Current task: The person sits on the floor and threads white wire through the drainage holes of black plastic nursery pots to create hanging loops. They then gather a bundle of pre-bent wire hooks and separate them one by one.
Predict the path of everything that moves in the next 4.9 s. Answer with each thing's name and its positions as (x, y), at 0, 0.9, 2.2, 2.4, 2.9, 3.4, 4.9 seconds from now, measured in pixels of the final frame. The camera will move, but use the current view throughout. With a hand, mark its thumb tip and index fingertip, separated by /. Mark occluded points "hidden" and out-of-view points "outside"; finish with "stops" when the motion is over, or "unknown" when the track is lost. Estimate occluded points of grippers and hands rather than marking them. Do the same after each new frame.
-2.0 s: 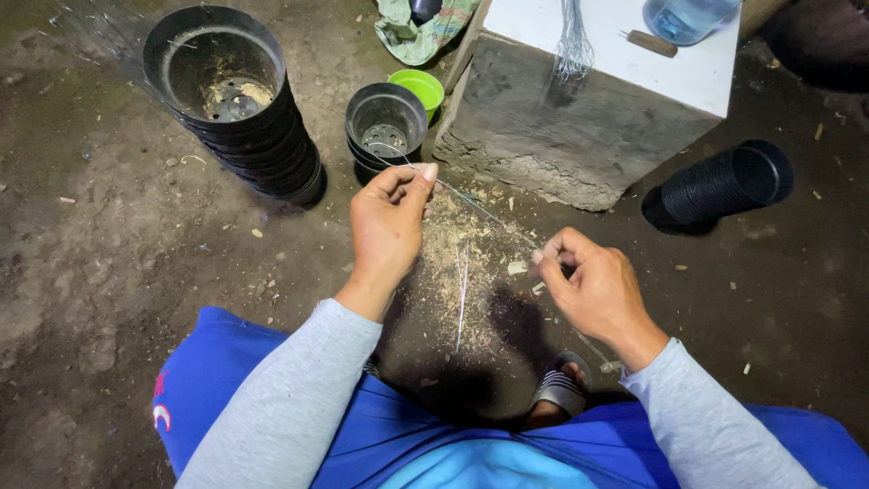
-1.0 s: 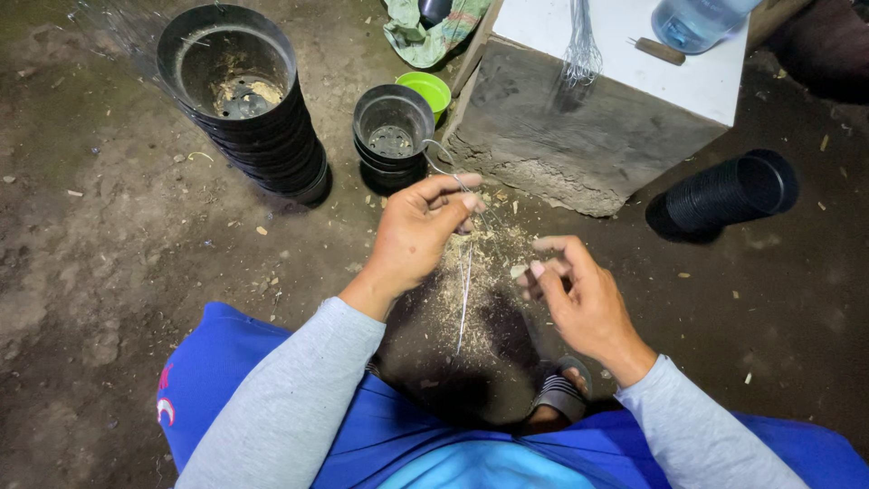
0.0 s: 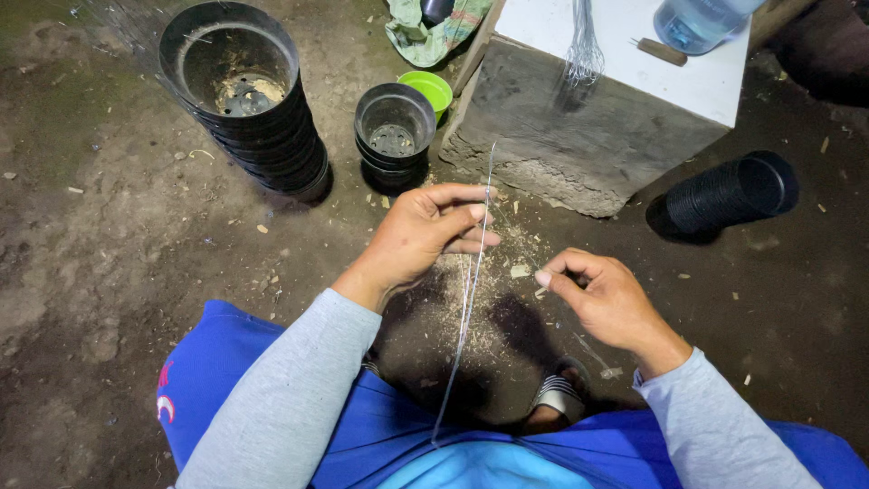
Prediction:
three-legged wire hanger with hook: (470, 299) (490, 240) (474, 243) (490, 239) (590, 118) (633, 82) (537, 81)
black plastic nursery pot: (395, 125) (395, 125) (395, 125) (395, 125) (395, 125) (407, 115) (553, 276)
left hand: (478, 210)/(490, 193) (447, 185)/(451, 172) (458, 194)/(456, 195) (453, 189)/(460, 192) (423, 164)/(415, 140) (418, 140)/(425, 138) (548, 259)/(552, 248)
right hand: (541, 279)/(545, 282) (527, 308)/(530, 284) (557, 316)/(560, 311) (571, 305)/(577, 295) (600, 258)/(602, 243) (606, 252)/(600, 235) (608, 266)/(612, 242)

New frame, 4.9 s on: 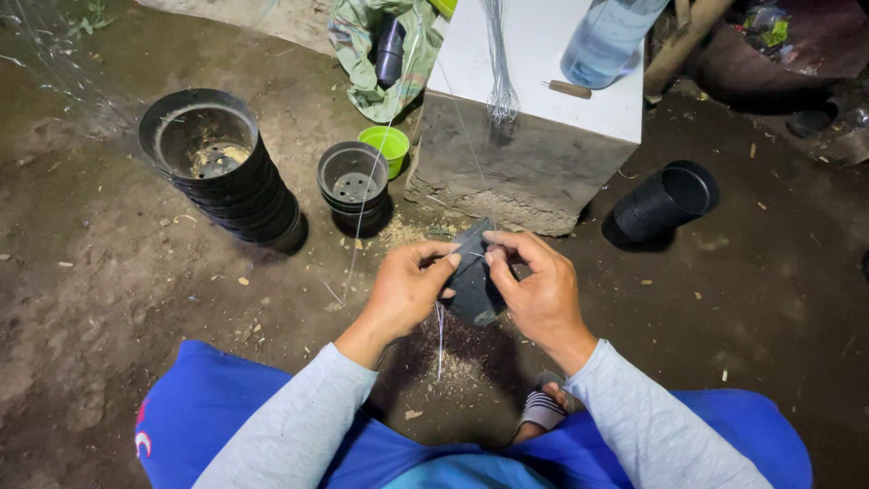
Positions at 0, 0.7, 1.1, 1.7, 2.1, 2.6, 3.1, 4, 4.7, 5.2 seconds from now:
three-legged wire hanger with hook: (407, 122) (361, 156) (391, 175) (408, 222) (425, 212) (479, 237) (466, 196) (453, 189) (447, 177) (434, 174)
black plastic nursery pot: (471, 276) (447, 268) (468, 283) (494, 265) (495, 276) (502, 292) (486, 273) (461, 277) (459, 265) (470, 262)
left hand: (456, 259)/(463, 251) (450, 266)/(448, 259) (470, 273)/(471, 262) (479, 295)/(485, 290) (477, 303)/(479, 298) (485, 300)/(479, 280) (485, 289)/(484, 290) (481, 292)/(479, 286) (442, 258)/(429, 259) (409, 242)/(406, 239)
right hand: (489, 254)/(490, 235) (473, 260)/(472, 243) (472, 276)/(471, 265) (493, 298)/(508, 288) (499, 308)/(510, 297) (506, 299)/(509, 296) (500, 302)/(503, 304) (473, 308)/(483, 302) (485, 293)/(486, 291) (524, 289)/(522, 285)

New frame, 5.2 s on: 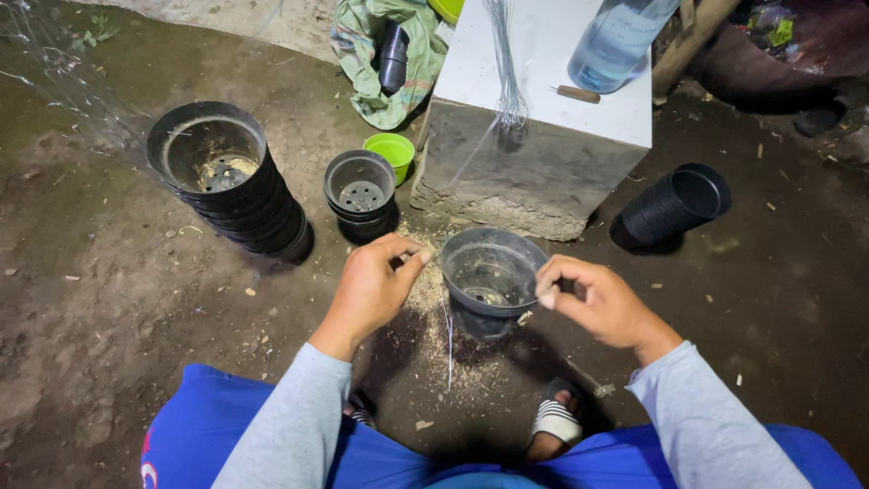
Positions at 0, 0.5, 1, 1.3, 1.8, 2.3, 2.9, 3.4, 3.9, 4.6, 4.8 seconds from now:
three-legged wire hanger with hook: (451, 187) (473, 218) (448, 205) (465, 210) (480, 190) (473, 193) (459, 225) (467, 213) (477, 210) (473, 209) (453, 200)
black plastic nursery pot: (493, 278) (506, 325) (489, 284) (487, 293) (492, 300) (489, 298) (476, 332) (472, 306) (474, 307) (470, 308) (462, 303)
left hand: (427, 258)/(423, 253) (467, 312)/(476, 321) (474, 282)/(483, 279) (469, 280)/(478, 274) (473, 287)/(471, 270) (473, 289)/(474, 272) (481, 298)/(484, 293) (475, 318)/(474, 317) (479, 308)/(471, 290) (489, 309)/(493, 299) (477, 298)/(480, 296)
right hand: (546, 304)/(543, 299) (561, 276)/(543, 283) (475, 313)/(468, 314) (504, 293)/(500, 293) (514, 277)/(518, 275) (512, 280)/(516, 278) (487, 306)/(495, 303) (486, 324)/(494, 312) (489, 318)/(491, 303) (497, 312)/(496, 312) (489, 314)/(491, 309)

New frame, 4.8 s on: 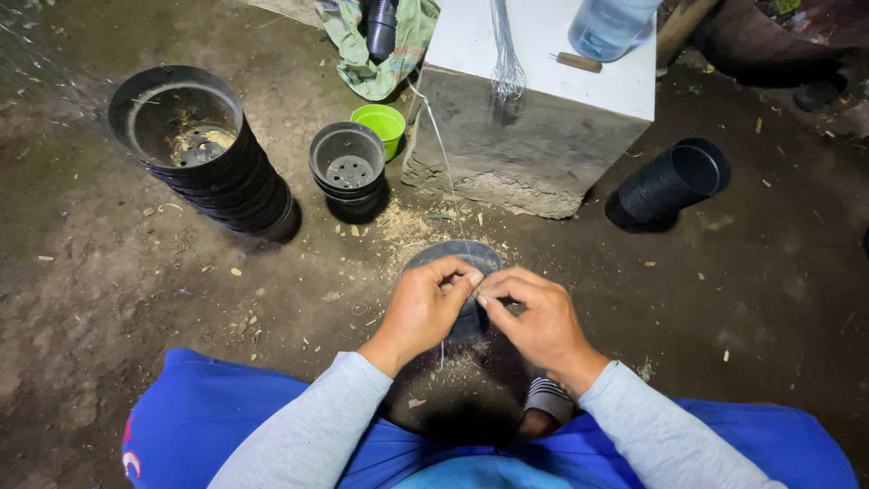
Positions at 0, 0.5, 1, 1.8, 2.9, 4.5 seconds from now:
three-legged wire hanger with hook: (447, 177) (467, 189) (464, 176) (421, 241) (311, 191) hidden
black plastic nursery pot: (456, 288) (461, 323) (463, 319) (444, 299) (327, 266) (162, 124)
left hand: (473, 283)/(475, 280) (480, 296)/(479, 290) (478, 292)/(475, 286) (413, 225)/(407, 214) (247, 181)/(241, 158) (78, 132)/(24, 125)
right hand: (486, 300)/(487, 295) (476, 304)/(494, 299) (479, 322)/(476, 309) (443, 343)/(453, 340) (390, 302)/(376, 289) (397, 317)/(414, 329)

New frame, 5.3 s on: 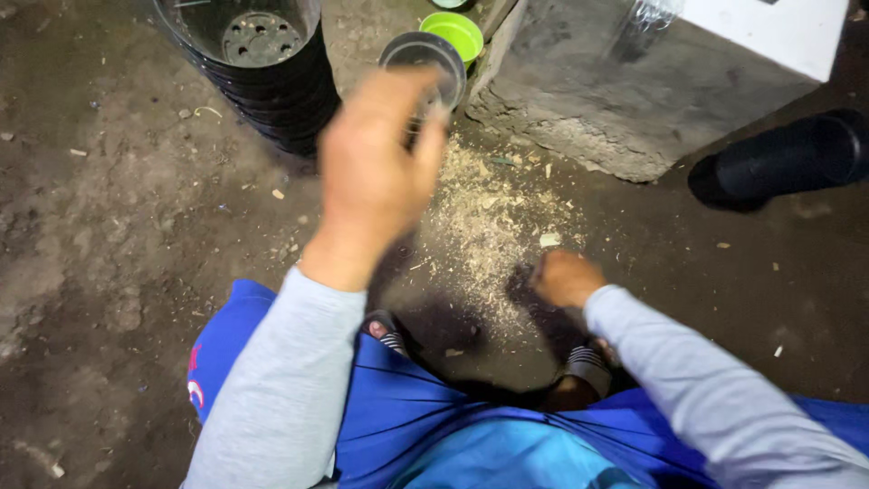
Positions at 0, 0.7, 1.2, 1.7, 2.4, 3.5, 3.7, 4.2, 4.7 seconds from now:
three-legged wire hanger with hook: (532, 257) (572, 227) (570, 231) (567, 238) (570, 240) (545, 232) (544, 230) (553, 234) (539, 238)
left hand: (438, 112)/(434, 75) (626, 253)/(629, 246) (634, 256)/(636, 250) (636, 259)/(636, 251) (639, 255)/(640, 254) (597, 210)/(602, 190) (591, 203)/(595, 190) (599, 215)/(600, 198) (585, 214)/(592, 198)
right hand: (525, 276)/(535, 277) (708, 210)/(693, 185) (660, 235)/(644, 231) (656, 238)/(643, 233) (662, 238)/(648, 235) (611, 259)/(600, 260) (618, 251)/(609, 256) (608, 267)/(592, 270) (608, 258)/(602, 269)

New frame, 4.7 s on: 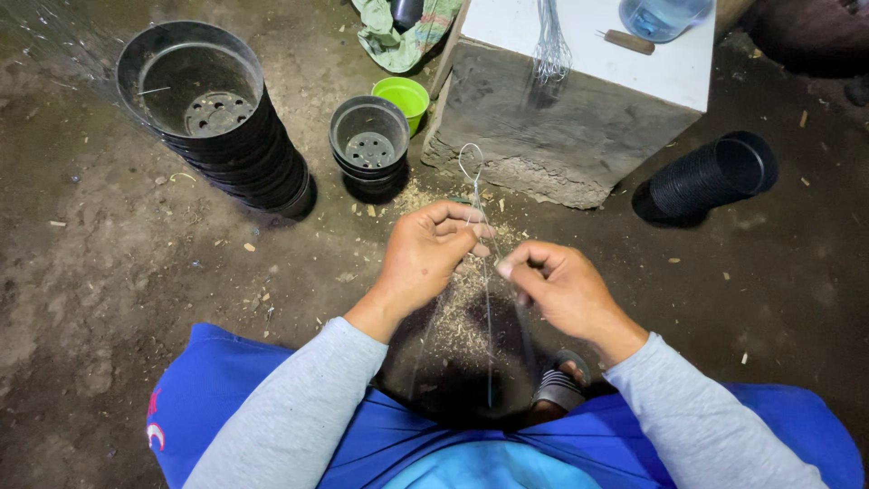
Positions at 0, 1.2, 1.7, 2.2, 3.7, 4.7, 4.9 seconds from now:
three-legged wire hanger with hook: (485, 265) (459, 214) (421, 235) (421, 205) (606, 99) (668, 112) (642, 114)
black plastic nursery pot: (369, 137) (369, 137) (369, 137) (369, 137) (375, 113) (548, 286) (543, 285)
left hand: (474, 233)/(480, 220) (426, 185)/(428, 171) (389, 166)/(394, 158) (364, 120)/(372, 114) (403, 137)/(399, 131) (525, 269)/(533, 259) (524, 273)/(530, 262)
right hand: (501, 269)/(500, 279) (512, 248)/(512, 230) (462, 332)/(461, 331) (490, 296)/(484, 295) (581, 251)/(576, 245) (603, 267)/(609, 259) (592, 270)/(598, 259)

